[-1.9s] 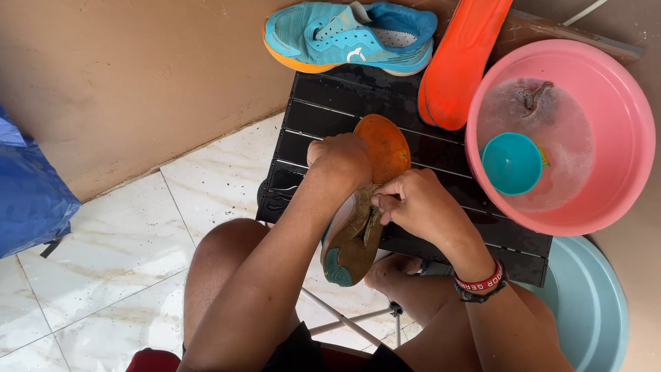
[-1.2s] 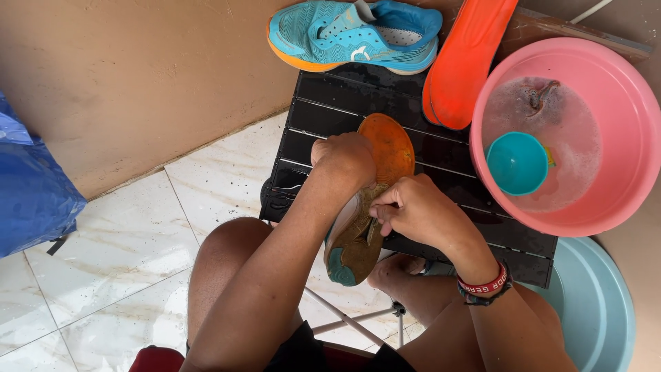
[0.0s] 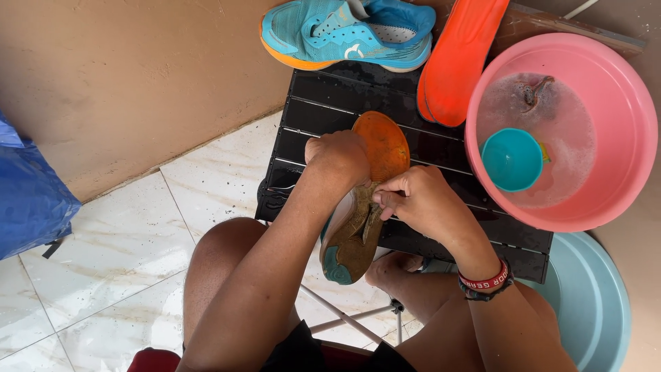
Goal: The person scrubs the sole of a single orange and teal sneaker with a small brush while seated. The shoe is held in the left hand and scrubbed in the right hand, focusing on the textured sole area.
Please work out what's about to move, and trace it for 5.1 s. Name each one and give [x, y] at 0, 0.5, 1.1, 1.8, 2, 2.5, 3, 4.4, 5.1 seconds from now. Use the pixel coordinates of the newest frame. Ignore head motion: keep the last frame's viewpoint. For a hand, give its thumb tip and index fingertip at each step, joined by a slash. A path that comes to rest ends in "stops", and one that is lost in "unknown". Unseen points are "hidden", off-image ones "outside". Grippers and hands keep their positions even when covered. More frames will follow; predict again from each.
thin small cleaning stick: [372, 208] [366, 217] [371, 206] [370, 215] [371, 207] [375, 201] [368, 215] [368, 220] [364, 233]
left hand: [365, 185]/[351, 162] [364, 184]/[350, 162] [364, 186]/[351, 162] [365, 184]/[352, 163] [366, 184]/[351, 162] [361, 181]/[349, 158] [355, 179]/[347, 155] stops
right hand: [376, 196]/[368, 193] [369, 207]/[360, 207] [379, 195]/[368, 195] [377, 201]/[367, 204] [377, 196]/[366, 197] [382, 193]/[372, 190] [375, 209]/[364, 205] [374, 216]/[364, 218] [371, 230]/[364, 236]

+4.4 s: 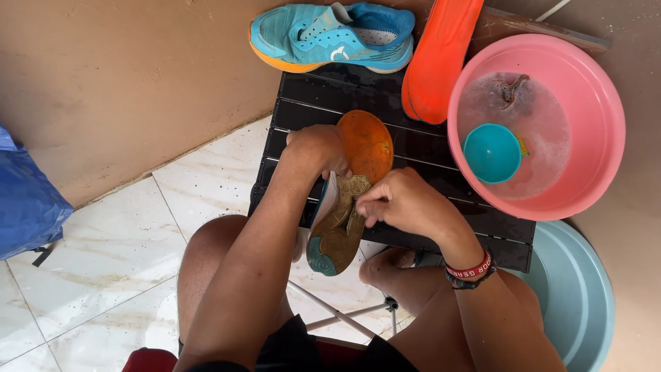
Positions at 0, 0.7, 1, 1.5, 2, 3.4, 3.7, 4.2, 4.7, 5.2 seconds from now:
thin small cleaning stick: [356, 213] [352, 226] [356, 214] [348, 220] [353, 220] [356, 209] [355, 211] [353, 213] [344, 238] [349, 229]
right hand: [362, 209]/[352, 211] [359, 223]/[353, 229] [362, 211]/[356, 213] [354, 217]/[348, 221] [358, 218]/[352, 217] [364, 204]/[355, 208] [360, 207]/[353, 208] [361, 209]/[350, 210] [349, 236]/[344, 241] [354, 227]/[348, 232]

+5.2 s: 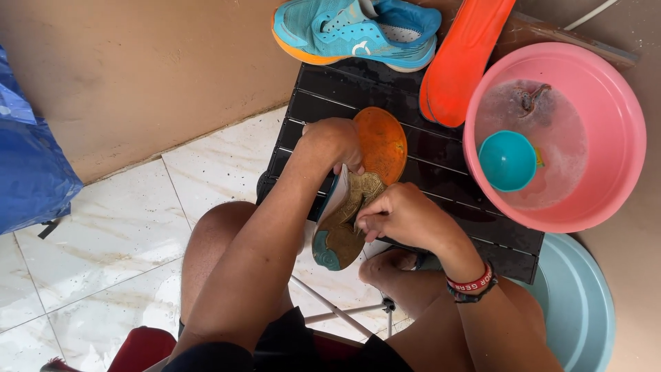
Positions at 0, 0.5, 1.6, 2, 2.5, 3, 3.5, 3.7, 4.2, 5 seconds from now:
thin small cleaning stick: [357, 224] [355, 226] [368, 207] [361, 217] [363, 217] [373, 193] [390, 191] [388, 194] [415, 175] [385, 196]
left hand: [358, 173]/[347, 163] [358, 172]/[347, 162] [357, 175]/[344, 159] [352, 172]/[340, 157] [350, 173]/[339, 159] [348, 172]/[339, 158] [350, 175]/[358, 105] [352, 174]/[381, 121] [364, 173]/[381, 124] [374, 180]/[378, 122]
right hand: [363, 223]/[356, 227] [363, 221]/[353, 227] [380, 206]/[368, 204] [369, 215]/[357, 214] [375, 217]/[361, 217] [382, 192]/[370, 187] [401, 196]/[391, 188] [396, 201]/[389, 197] [430, 178]/[423, 181] [390, 202]/[400, 204]

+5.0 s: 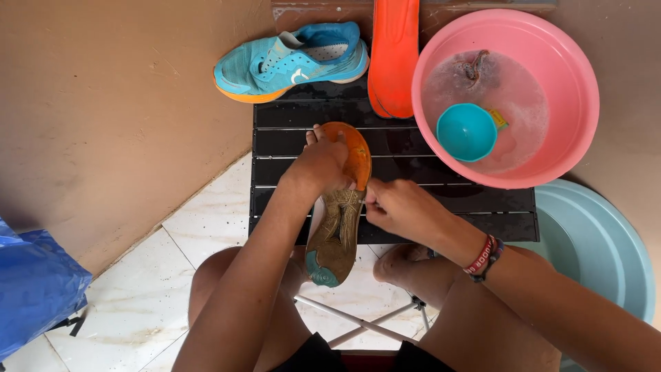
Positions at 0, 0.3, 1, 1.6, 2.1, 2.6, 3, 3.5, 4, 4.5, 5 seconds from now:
sneaker with muddy orange and teal sole: [340, 205] [340, 203] [343, 204] [343, 204] [342, 204] [342, 205] [345, 204] [351, 208] stops
thin small cleaning stick: [362, 203] [359, 208] [363, 205] [361, 219] [357, 203] [354, 225] [361, 188] [361, 204] [344, 225] [347, 229] [346, 232]
left hand: [351, 189]/[339, 135] [353, 190]/[338, 133] [356, 193]/[339, 134] [354, 195]/[339, 135] [352, 189]/[338, 133] [354, 193]/[338, 135] [357, 187]/[341, 134] [355, 183]/[344, 134] [352, 179]/[347, 134] [360, 178]/[351, 135] [362, 184]/[350, 136]
right hand: [369, 206]/[378, 206] [365, 212]/[375, 208] [369, 212]/[376, 208] [371, 225]/[373, 218] [369, 209]/[376, 205] [363, 226]/[364, 229] [372, 190]/[377, 192] [372, 210]/[371, 206] [351, 225]/[356, 222] [352, 223]/[362, 220] [352, 227]/[357, 227]

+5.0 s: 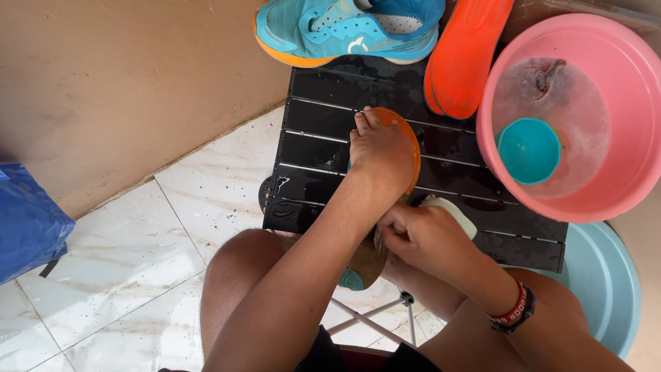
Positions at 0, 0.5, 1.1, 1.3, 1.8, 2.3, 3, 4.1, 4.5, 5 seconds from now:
left hand: [395, 181]/[391, 124] [397, 180]/[391, 125] [393, 179]/[393, 127] [387, 177]/[391, 128] [392, 171]/[393, 127] stops
right hand: [385, 230]/[390, 231] [382, 236]/[382, 237] [377, 230]/[403, 239] [365, 249]/[398, 257] [375, 244]/[393, 256] [375, 249]/[381, 253] [363, 271]/[370, 276] [376, 239]/[391, 244] [366, 255]/[389, 265] [381, 233]/[399, 241]

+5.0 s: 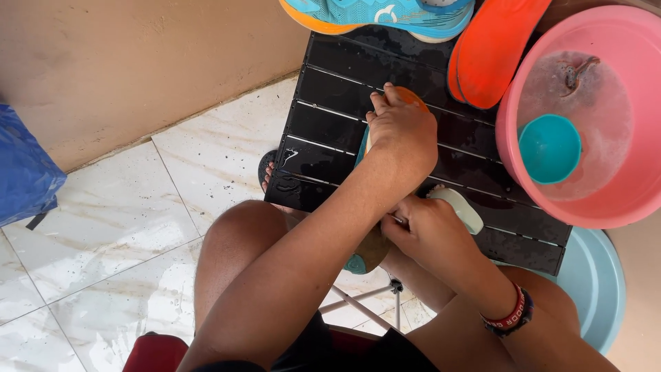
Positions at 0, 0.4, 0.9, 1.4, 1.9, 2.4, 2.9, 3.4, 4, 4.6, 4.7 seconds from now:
left hand: [401, 155]/[411, 111] [400, 155]/[410, 110] [401, 158]/[409, 113] [401, 156]/[405, 115] [404, 156]/[408, 114] [402, 153]/[408, 115] [402, 154]/[407, 115] [414, 158]/[405, 111] [415, 159]/[405, 110] [402, 156]/[409, 114] [400, 158]/[405, 117]
right hand: [387, 218]/[405, 228] [369, 245]/[373, 243] [385, 220]/[406, 233] [362, 243]/[389, 258] [369, 241]/[387, 252] [389, 214]/[406, 231] [366, 237]/[383, 253] [363, 247]/[387, 259] [371, 240]/[396, 255] [372, 230]/[396, 249] [394, 212]/[415, 231]

